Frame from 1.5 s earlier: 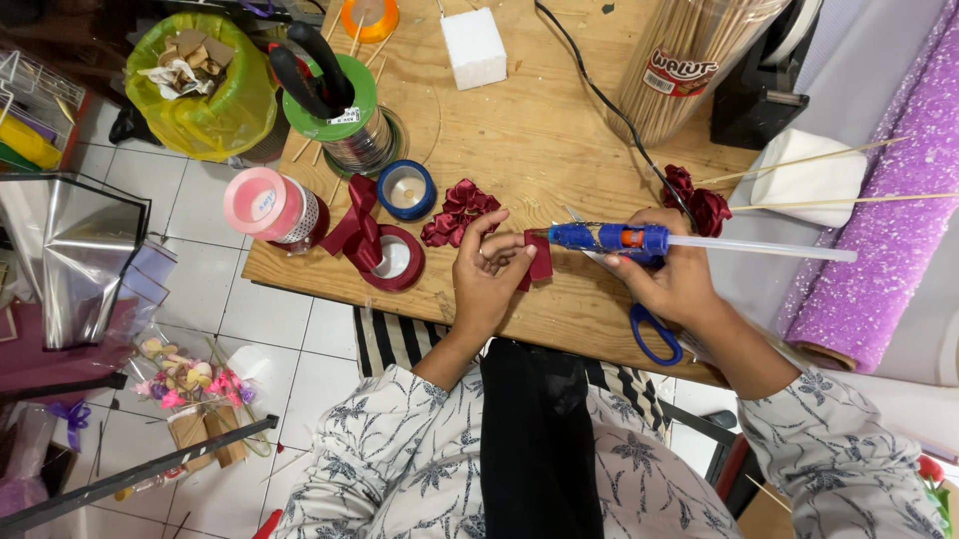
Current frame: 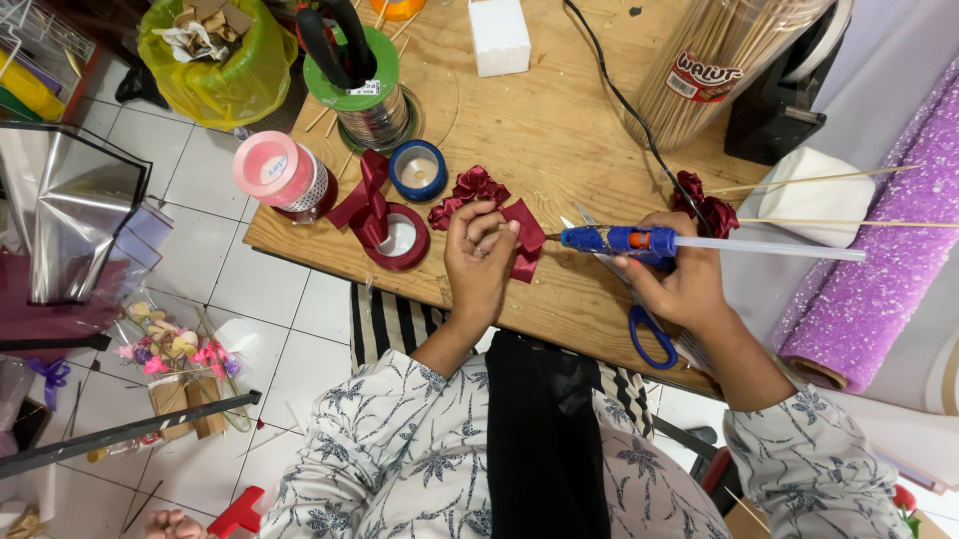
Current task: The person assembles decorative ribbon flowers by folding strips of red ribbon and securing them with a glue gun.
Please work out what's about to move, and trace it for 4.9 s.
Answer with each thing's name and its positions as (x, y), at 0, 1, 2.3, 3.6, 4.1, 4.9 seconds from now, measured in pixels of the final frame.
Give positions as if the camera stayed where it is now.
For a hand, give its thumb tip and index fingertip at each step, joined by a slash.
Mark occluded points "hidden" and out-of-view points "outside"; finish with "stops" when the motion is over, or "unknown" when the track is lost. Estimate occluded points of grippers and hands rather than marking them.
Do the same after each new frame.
blue hot glue gun: (623, 241) (613, 253) (580, 207) (595, 207) stops
red satin ribbon strip: (523, 225) (525, 225) (541, 240) (568, 261) (569, 263) (575, 272)
left hand: (511, 225)/(488, 206) (516, 225)/(492, 204) (532, 235)/(509, 207) (566, 261)/(548, 215) (568, 261)/(546, 208) (572, 267)/(557, 210)
right hand: (621, 255)/(644, 223) (613, 268)/(634, 235) (622, 223)/(597, 207) (589, 255)/(575, 252) (592, 253)/(575, 257) (581, 265)/(581, 252)

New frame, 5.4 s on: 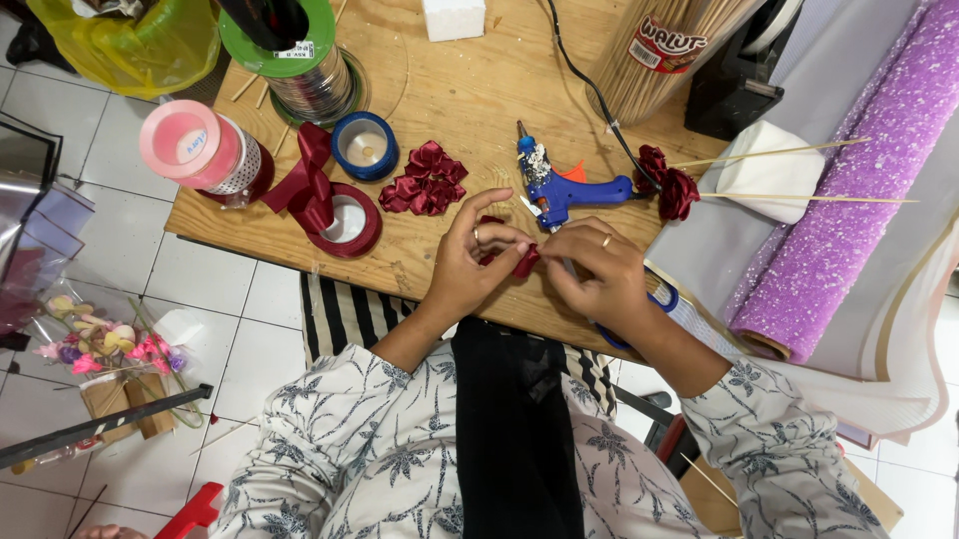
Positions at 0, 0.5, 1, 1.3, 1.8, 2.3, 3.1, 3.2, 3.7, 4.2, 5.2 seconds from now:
left hand: (523, 249)/(506, 188) (532, 254)/(508, 187) (536, 261)/(514, 190) (536, 259)/(516, 193) (521, 246)/(498, 183) (529, 250)/(503, 184) (523, 245)/(495, 182) (522, 245)/(495, 181) (530, 256)/(506, 184) (534, 262)/(507, 184) (545, 273)/(526, 193)
right hand: (544, 252)/(538, 258) (545, 252)/(535, 253) (545, 247)/(549, 232) (548, 247)/(558, 232) (534, 257)/(531, 252) (534, 255)/(539, 252) (531, 260)/(537, 257) (533, 259)/(537, 256) (533, 256)/(543, 252) (535, 259)/(556, 257) (545, 252)/(561, 232)

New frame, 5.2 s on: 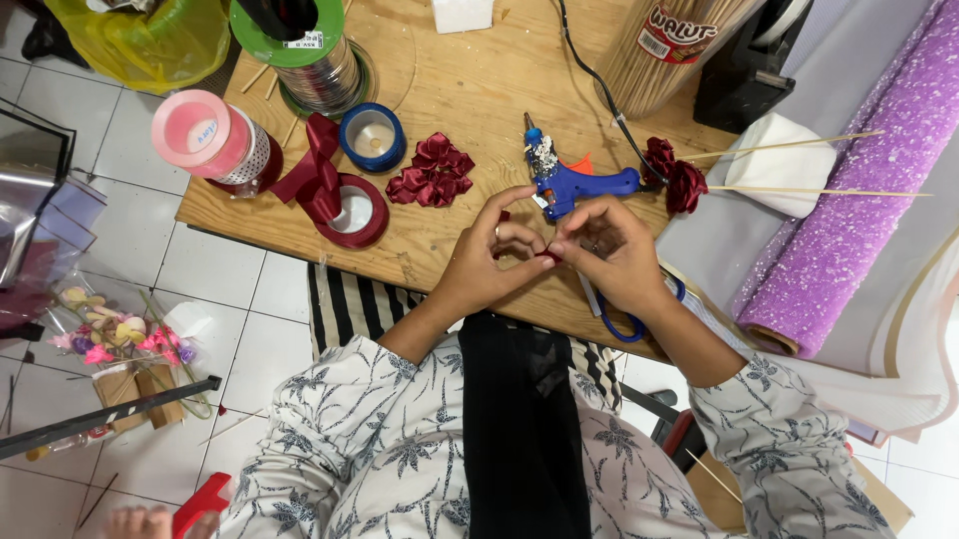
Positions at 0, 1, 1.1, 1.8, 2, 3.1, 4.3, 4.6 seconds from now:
left hand: (551, 266)/(533, 186) (450, 187)/(424, 165) (438, 176)/(411, 158) (412, 151)/(401, 151) (406, 147)/(401, 141) (294, 93)/(291, 77) (541, 241)/(545, 234) (543, 245)/(548, 236)
right hand: (552, 246)/(567, 225) (579, 209)/(587, 203) (576, 211)/(584, 202) (566, 211)/(575, 208) (566, 211)/(572, 208) (565, 214)/(572, 215) (554, 245)/(548, 237) (553, 247)/(553, 245)

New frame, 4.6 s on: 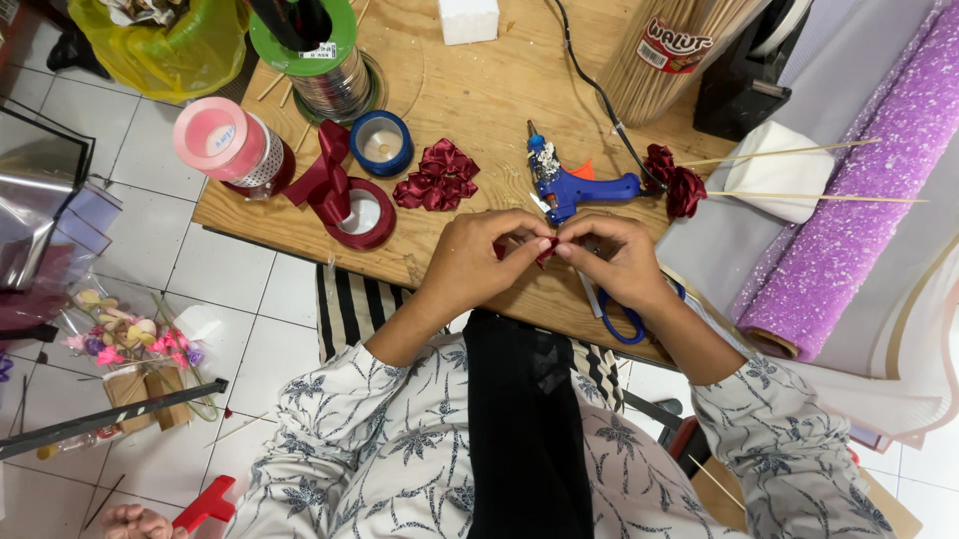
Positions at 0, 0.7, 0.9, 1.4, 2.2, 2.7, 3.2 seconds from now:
blue hot glue gun: (563, 187) (563, 187) (563, 187) (563, 187) (563, 187) (558, 190) (590, 179)
red satin ribbon strip: (547, 249) (550, 236) (550, 235) (552, 239) (444, 220) (444, 220) hidden
red satin ribbon strip: (499, 246) (499, 246) (499, 246) (499, 246) (499, 246) (500, 227) (485, 220)
left hand: (547, 245)/(552, 237) (553, 253)/(545, 193) (551, 249)/(538, 185) (551, 253)/(535, 183) (419, 175)/(418, 169) (508, 251)/(508, 236) (490, 224)/(481, 198)
right hand: (556, 249)/(556, 247) (560, 242)/(563, 245) (559, 242)/(563, 243) (557, 248)/(560, 249) (613, 197)/(588, 220) (586, 211)/(576, 165) (597, 210)/(599, 174)

